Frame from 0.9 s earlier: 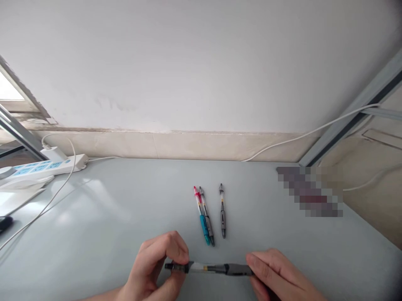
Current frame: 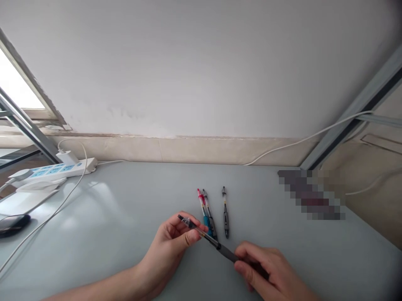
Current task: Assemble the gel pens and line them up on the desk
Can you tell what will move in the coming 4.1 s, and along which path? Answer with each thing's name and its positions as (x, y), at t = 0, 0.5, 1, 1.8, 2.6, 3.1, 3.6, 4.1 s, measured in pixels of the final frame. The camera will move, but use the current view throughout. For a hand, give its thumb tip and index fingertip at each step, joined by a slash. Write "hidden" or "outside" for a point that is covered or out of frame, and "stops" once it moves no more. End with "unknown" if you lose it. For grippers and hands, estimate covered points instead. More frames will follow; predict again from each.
grey gel pen: (214, 242) (203, 235) (199, 240) (199, 237) (198, 236) (196, 228) (201, 214) (201, 215)
left hand: (202, 229)/(198, 227) (200, 214)/(200, 204) (200, 212)/(196, 200) (197, 209)/(192, 198) (196, 207)/(188, 198) (197, 199)/(189, 191) (199, 198)/(197, 187) (207, 252)/(213, 215)
right hand: (231, 257)/(245, 276) (230, 252)/(221, 256) (230, 261)/(220, 263) (230, 262)/(222, 266) unknown

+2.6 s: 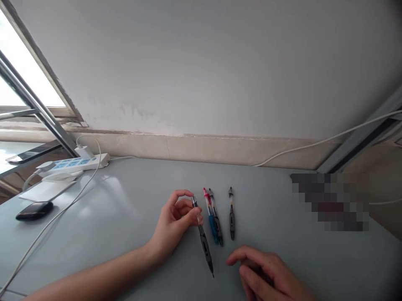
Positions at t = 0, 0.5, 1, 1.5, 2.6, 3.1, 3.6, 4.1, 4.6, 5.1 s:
grey gel pen: (203, 235) (201, 227) (206, 213) (206, 215) (210, 211) stops
grey gel pen: (232, 214) (232, 214) (232, 214) (232, 214) (243, 216) (248, 238) (224, 266) (223, 269) (222, 265) (218, 259)
left hand: (201, 206)/(194, 197) (203, 199)/(195, 190) (205, 198)/(203, 186) (212, 252)/(219, 216) (195, 236)/(195, 255) (200, 269)/(201, 237) (200, 254)/(194, 265) (201, 249)/(190, 266) (204, 262)/(190, 259) (199, 254)/(187, 253)

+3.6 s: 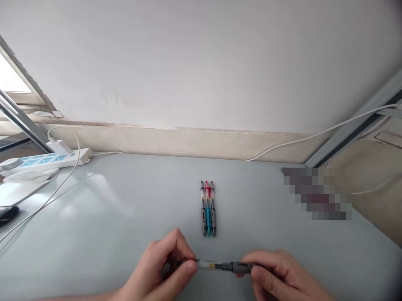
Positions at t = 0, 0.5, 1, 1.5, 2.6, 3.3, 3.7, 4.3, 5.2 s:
grey gel pen: (219, 267) (218, 270) (217, 266) (213, 259) (212, 257) (214, 249) (222, 241) (221, 244) (214, 254)
left hand: (193, 257)/(187, 269) (194, 253)/(183, 270) (198, 267)/(182, 263) (193, 259)/(179, 256) (190, 252)/(178, 252) (188, 246)/(175, 247) (180, 234)/(170, 237) (183, 235)/(173, 238) (193, 254)/(181, 254)
right hand: (243, 262)/(239, 288) (240, 269)/(231, 282) (238, 274)/(244, 276) (240, 261)/(244, 271) (244, 250)/(256, 284) (250, 248)/(259, 260) (274, 241)/(280, 257) (270, 242)/(277, 259) (251, 268)/(238, 251)

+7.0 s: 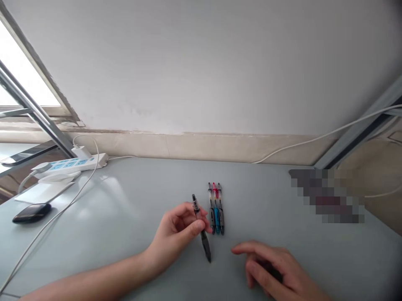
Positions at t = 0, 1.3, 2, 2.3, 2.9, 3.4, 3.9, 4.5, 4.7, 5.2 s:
grey gel pen: (212, 209) (212, 209) (212, 209) (212, 209) (212, 209) (212, 209) (217, 209) (228, 212) (228, 212) (231, 212)
grey gel pen: (202, 228) (203, 241) (203, 240) (202, 239) (204, 203) (207, 207) (213, 209) (224, 211) stops
teal and pink gel pen: (216, 209) (216, 209) (216, 209) (216, 209) (216, 209) (216, 209) (221, 210) (231, 213) (231, 212) (234, 213)
grey gel pen: (221, 209) (221, 209) (221, 209) (221, 209) (221, 209) (221, 209) (226, 210) (235, 213) (235, 212) (239, 213)
left hand: (206, 219)/(206, 216) (208, 215)/(200, 198) (207, 214)/(199, 198) (207, 212)/(199, 197) (211, 189)/(206, 177) (207, 243)/(215, 209) (220, 240)/(222, 226) (226, 240)/(232, 228) (219, 240)/(224, 231) (218, 252)/(230, 238)
right hand: (245, 259)/(231, 254) (244, 259)/(233, 263) (245, 260)/(234, 264) (243, 260)/(234, 265) (242, 257)/(235, 260) (242, 242)/(228, 229) (235, 244)/(223, 227) (243, 241)/(233, 219) stops

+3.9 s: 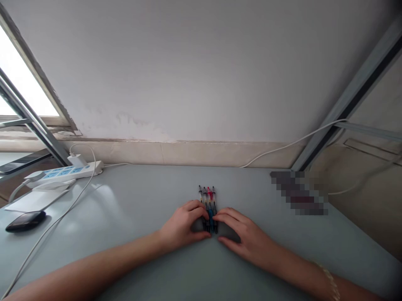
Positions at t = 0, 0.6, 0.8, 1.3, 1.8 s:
grey gel pen: (207, 208) (216, 210) stops
grey gel pen: (203, 207) (212, 209) stops
teal and pink gel pen: (210, 209) (220, 211) stops
grey gel pen: (215, 209) (223, 211) (223, 210) (227, 211) (227, 209)
left hand: (209, 235)/(211, 222) (214, 234)/(219, 223) (208, 235)/(212, 225) (207, 245)/(217, 231) (208, 243)/(222, 225)
right hand: (221, 237)/(211, 222) (229, 234)/(220, 216) (230, 236)/(219, 217) (229, 234)/(219, 218) (231, 231)/(221, 214)

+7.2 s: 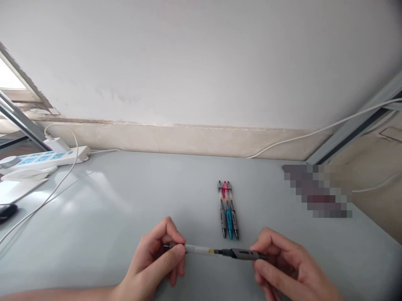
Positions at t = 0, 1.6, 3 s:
left hand: (182, 240)/(179, 249) (191, 248)/(184, 257) (191, 235)/(188, 242)
right hand: (245, 259)/(255, 262) (250, 256)/(242, 256) (243, 258)/(263, 288)

